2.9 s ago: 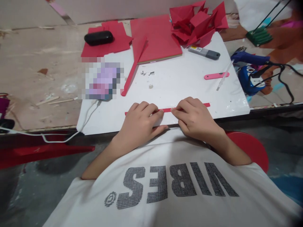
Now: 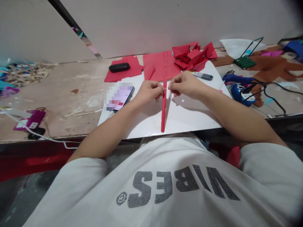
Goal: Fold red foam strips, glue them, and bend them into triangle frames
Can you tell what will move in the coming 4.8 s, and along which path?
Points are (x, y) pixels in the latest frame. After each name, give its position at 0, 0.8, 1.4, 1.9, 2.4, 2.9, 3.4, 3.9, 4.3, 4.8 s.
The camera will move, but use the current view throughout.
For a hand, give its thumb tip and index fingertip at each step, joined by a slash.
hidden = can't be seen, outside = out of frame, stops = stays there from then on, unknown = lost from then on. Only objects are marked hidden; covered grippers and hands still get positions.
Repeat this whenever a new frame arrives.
folded red foam strip: (165, 90) (163, 90) (164, 90) (164, 89) (165, 88) (165, 90) (166, 90) (166, 88) (161, 83) (151, 81)
blue hot glue gun: (237, 79) (237, 79) (237, 79) (237, 79) (237, 79) (237, 79) (237, 79) (237, 79) (237, 79) (247, 62)
left hand: (162, 91)/(162, 93) (163, 90)/(160, 93) (167, 91)/(160, 95) (164, 90)/(161, 93) (166, 94)/(162, 98) (167, 90)/(161, 96) (170, 97)/(162, 98) (170, 91)/(164, 94) (165, 87)/(160, 84) (153, 78)/(149, 79)
right hand: (168, 89)/(173, 86) (163, 89)/(167, 90) (165, 86)/(169, 91) (160, 91)/(169, 90) (163, 86)/(170, 88) (163, 86)/(171, 87) (163, 85)/(171, 88) (163, 84)/(171, 88) (231, 63)/(234, 67) unknown

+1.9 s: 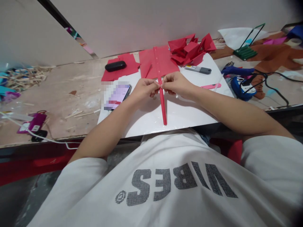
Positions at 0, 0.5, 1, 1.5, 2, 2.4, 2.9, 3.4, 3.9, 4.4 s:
folded red foam strip: (160, 85) (161, 84) (161, 86) (162, 86) (162, 84) (156, 79) (147, 78) (139, 74) (131, 66) (126, 61)
blue hot glue gun: (236, 71) (236, 71) (236, 71) (236, 71) (236, 71) (236, 71) (245, 50) (255, 26) hidden (165, 67)
left hand: (161, 87)/(158, 90) (163, 91)/(159, 95) (164, 86)/(158, 93) (166, 93)/(159, 95) (167, 87)/(160, 91) (162, 83)/(156, 81) (149, 75)/(145, 76) (143, 70)/(139, 74) (136, 66)/(131, 69) (136, 62)/(131, 62)
right hand: (156, 88)/(165, 86) (160, 83)/(166, 84) (159, 83)/(168, 83) (159, 81)/(168, 84) (160, 80)/(167, 84) (230, 54)/(233, 58) unknown

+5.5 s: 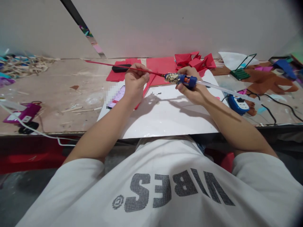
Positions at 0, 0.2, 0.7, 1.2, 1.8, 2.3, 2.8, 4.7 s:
folded red foam strip: (134, 69) (133, 69) (134, 74) (133, 71) (127, 63) (121, 59) (117, 57) (130, 86)
blue hot glue gun: (183, 79) (181, 82) (180, 84) (181, 83) (183, 82) (182, 82) (183, 83) (237, 88)
left hand: (151, 72)/(143, 72) (151, 70)/(144, 73) (154, 77)/(146, 77) (153, 73)/(144, 75) (143, 62)/(133, 69) (136, 59)/(126, 64) (132, 58)/(120, 62) (143, 88)/(141, 89)
right hand: (175, 84)/(174, 77) (173, 87)/(174, 75) (171, 88)/(174, 89) (171, 90)/(177, 89) (173, 88)/(177, 89) (173, 88)/(179, 90) (172, 91)/(180, 90) (237, 83)/(242, 82)

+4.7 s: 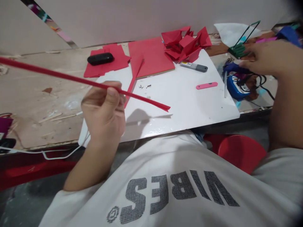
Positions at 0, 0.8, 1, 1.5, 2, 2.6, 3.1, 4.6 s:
folded red foam strip: (98, 85) (112, 107) (111, 107) (122, 109) (154, 119) (146, 124) (152, 123) (155, 122)
left hand: (118, 86)/(118, 85) (129, 104)/(132, 107) (130, 105)/(133, 108) (119, 105)/(125, 104) (151, 133)/(152, 120) (154, 122)/(160, 124) (155, 121)/(162, 124) (169, 137)/(166, 123)
right hand: (237, 62)/(243, 60) (183, 112)/(179, 115) (183, 115)/(178, 119) (182, 117)/(179, 120) (190, 113)/(191, 118) (190, 114)/(190, 117) (190, 117)/(189, 119) (179, 124)/(180, 121)

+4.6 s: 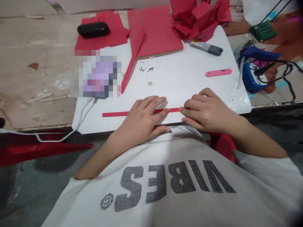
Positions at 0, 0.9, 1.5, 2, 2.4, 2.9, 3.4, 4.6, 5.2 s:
folded red foam strip: (155, 112) (162, 115) (157, 38) (165, 66) (163, 70) (161, 75) (159, 75) (160, 77) (157, 87)
left hand: (170, 129)/(168, 113) (144, 119)/(141, 120) (150, 56)/(144, 59) (166, 73)/(157, 61) (168, 69)/(161, 72) (166, 75)/(156, 76) (163, 74)/(154, 75) (163, 77)/(154, 77) (171, 75)/(161, 76)
right hand: (182, 115)/(183, 112) (188, 106)/(191, 103) unknown

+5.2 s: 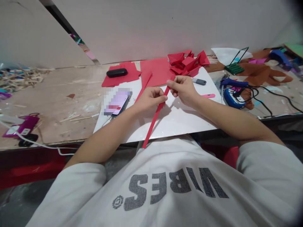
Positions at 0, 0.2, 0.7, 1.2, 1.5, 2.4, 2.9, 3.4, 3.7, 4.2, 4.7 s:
folded red foam strip: (160, 108) (156, 106) (156, 106) (155, 104) (155, 103) (159, 104) (160, 101) (161, 100) (162, 97) (163, 94) (165, 92)
left hand: (169, 99)/(163, 100) (167, 99)/(162, 101) (166, 98)/(162, 100) (164, 87)/(163, 96) (165, 89)/(163, 93) (163, 97)/(160, 100) (165, 94)/(161, 98) (166, 91)/(163, 98) (164, 96)/(165, 96) (165, 96)/(164, 99) (167, 89)/(162, 98)
right hand: (161, 80)/(174, 86) (166, 71)/(176, 81) (173, 63)/(176, 84) (163, 82)/(169, 96) (164, 83)/(169, 96) (161, 84)/(169, 94) (160, 86)/(167, 95) (162, 80)/(170, 91) (164, 78)/(171, 89) (160, 88)/(168, 92) (163, 84)/(173, 89)

